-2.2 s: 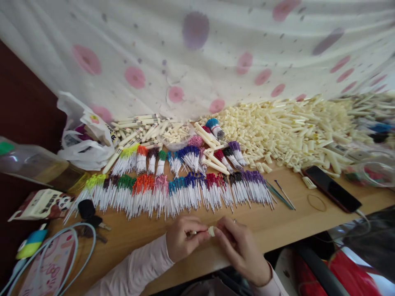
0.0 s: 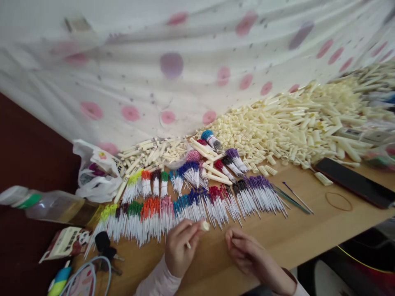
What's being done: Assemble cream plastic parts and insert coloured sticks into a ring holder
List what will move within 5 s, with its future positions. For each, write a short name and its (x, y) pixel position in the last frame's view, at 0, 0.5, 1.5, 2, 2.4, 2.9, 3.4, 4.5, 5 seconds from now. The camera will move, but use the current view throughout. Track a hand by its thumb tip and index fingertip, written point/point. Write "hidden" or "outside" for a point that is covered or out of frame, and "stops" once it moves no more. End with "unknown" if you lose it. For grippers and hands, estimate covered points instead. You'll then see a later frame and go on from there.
cream plastic stem with ring head: (203, 226) (163, 156) hidden hidden hidden hidden hidden hidden hidden
cream plastic stem with ring head: hidden hidden (214, 251) (222, 241) (221, 242) (218, 242) (219, 243) (219, 244) (221, 246)
cream plastic stem with ring head: hidden hidden hidden (196, 244) (197, 252) (197, 248) (200, 249) (205, 255) (207, 264)
left hand: (199, 228)/(204, 221) (170, 151)/(167, 146) (208, 230)/(218, 242) (215, 236)/(221, 239) (215, 242)/(219, 242) (217, 243)/(215, 231) (220, 243)/(218, 237) (219, 244)/(220, 250) (220, 249)/(222, 253)
right hand: (230, 239)/(230, 248) (241, 231)/(230, 231) (228, 239)/(225, 238) (232, 239)/(233, 243) (230, 240)/(233, 249) (229, 239)/(234, 250) (229, 238)/(234, 250) (227, 238)/(234, 251) (226, 239)/(233, 258)

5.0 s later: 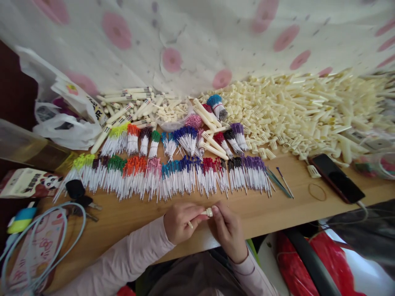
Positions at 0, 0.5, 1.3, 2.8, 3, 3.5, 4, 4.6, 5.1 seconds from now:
cream plastic stem with ring head: (191, 225) (191, 220) (194, 234) (203, 203) (203, 204) (207, 213) (208, 210) (208, 213) (209, 209)
left hand: (208, 215)/(207, 218) (210, 214)/(205, 223) (207, 219)/(204, 220) (206, 200)/(208, 199) (208, 201)/(200, 202) (213, 206)/(203, 209) (214, 211)/(205, 210) (210, 201)/(199, 226) (215, 210)/(208, 210)
right hand: (214, 208)/(216, 223) (215, 209)/(215, 224) (213, 211)/(216, 228) (216, 213)/(207, 199) (217, 215)/(216, 189) (219, 214)/(211, 195) (220, 210)/(212, 197) (217, 212)/(212, 198) (220, 208)/(213, 198)

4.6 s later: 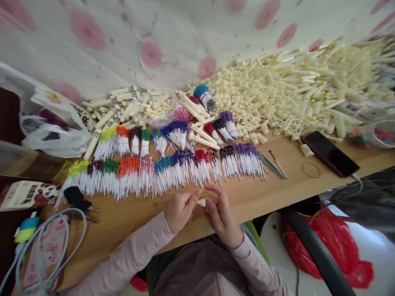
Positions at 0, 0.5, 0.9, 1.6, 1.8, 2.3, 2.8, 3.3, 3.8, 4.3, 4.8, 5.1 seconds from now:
left hand: (201, 191)/(193, 215) (205, 199)/(200, 200) (202, 193)/(197, 201) (204, 199)/(204, 196) (204, 200)/(203, 201) (201, 196)/(200, 198) (196, 188)/(190, 204) (202, 195)/(197, 202) (201, 198)/(198, 200) (201, 198)/(201, 199) (201, 197)/(198, 206) (203, 202)/(200, 212)
right hand: (209, 200)/(204, 188) (212, 196)/(205, 187) (212, 198)/(207, 187) (212, 197)/(207, 188) (211, 196)/(206, 188) (210, 198)/(213, 211) (209, 199)/(211, 212) (209, 197)/(214, 212) (210, 196)/(215, 211) (210, 196)/(215, 212) stops

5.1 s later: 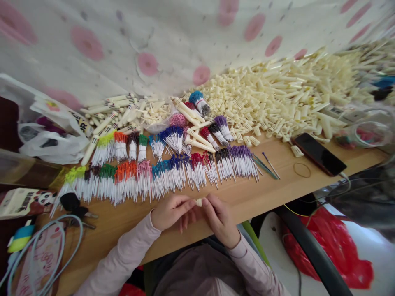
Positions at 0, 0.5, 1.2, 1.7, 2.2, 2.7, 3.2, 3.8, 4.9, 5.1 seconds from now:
cream plastic stem with ring head: (198, 202) (200, 202) (200, 211) (201, 211) (199, 210) (200, 210) (123, 108) (217, 117) hidden hidden
left hand: (200, 203)/(197, 214) (197, 205)/(198, 207) (198, 204)/(191, 221) (204, 212)/(198, 227) (201, 211)/(193, 226) (201, 211)/(194, 224) (129, 113)/(128, 110) (213, 126)/(214, 127) (285, 132)/(280, 135) (283, 132)/(280, 132)
right hand: (204, 201)/(209, 215) (206, 198)/(211, 213) (202, 204)/(210, 220) (203, 204)/(205, 224) (202, 204)/(209, 221) (203, 204)/(208, 220) (244, 171)/(246, 186) (248, 176)/(237, 172) (252, 166)/(234, 178) (260, 169)/(241, 179)

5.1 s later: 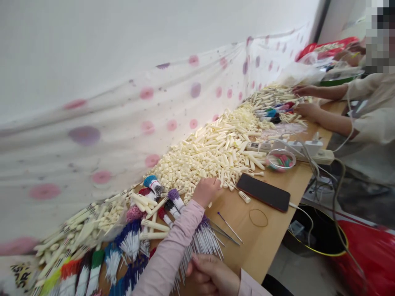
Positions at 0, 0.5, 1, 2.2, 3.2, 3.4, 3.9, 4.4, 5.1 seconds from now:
cream plastic stem with ring head: hidden (150, 287) outside outside outside outside outside outside outside
left hand: (219, 186)/(218, 187) (145, 282)/(154, 289) outside outside outside outside outside outside outside
right hand: (194, 256)/(187, 276) (188, 279)/(194, 280) outside outside outside outside outside outside outside

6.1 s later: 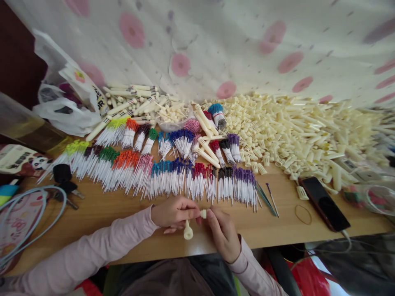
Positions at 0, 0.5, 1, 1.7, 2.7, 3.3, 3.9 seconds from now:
cream plastic stem with ring head: (202, 214) (204, 214) (206, 215) (161, 90) hidden hidden hidden
cream plastic stem with ring head: (188, 231) (193, 236) (199, 238) hidden (207, 206) (206, 207) (211, 216)
left hand: (204, 213)/(199, 224) (204, 215)/(193, 226) (204, 217)/(199, 229) (174, 103)/(171, 97) (207, 207)/(207, 209) (205, 208)/(205, 208) (210, 216)/(208, 216)
right hand: (208, 211)/(203, 228) (208, 210)/(208, 229) (210, 211)/(213, 229) (214, 211)/(211, 225) (231, 201)/(221, 205) (225, 208)/(218, 205) (227, 207)/(222, 207)

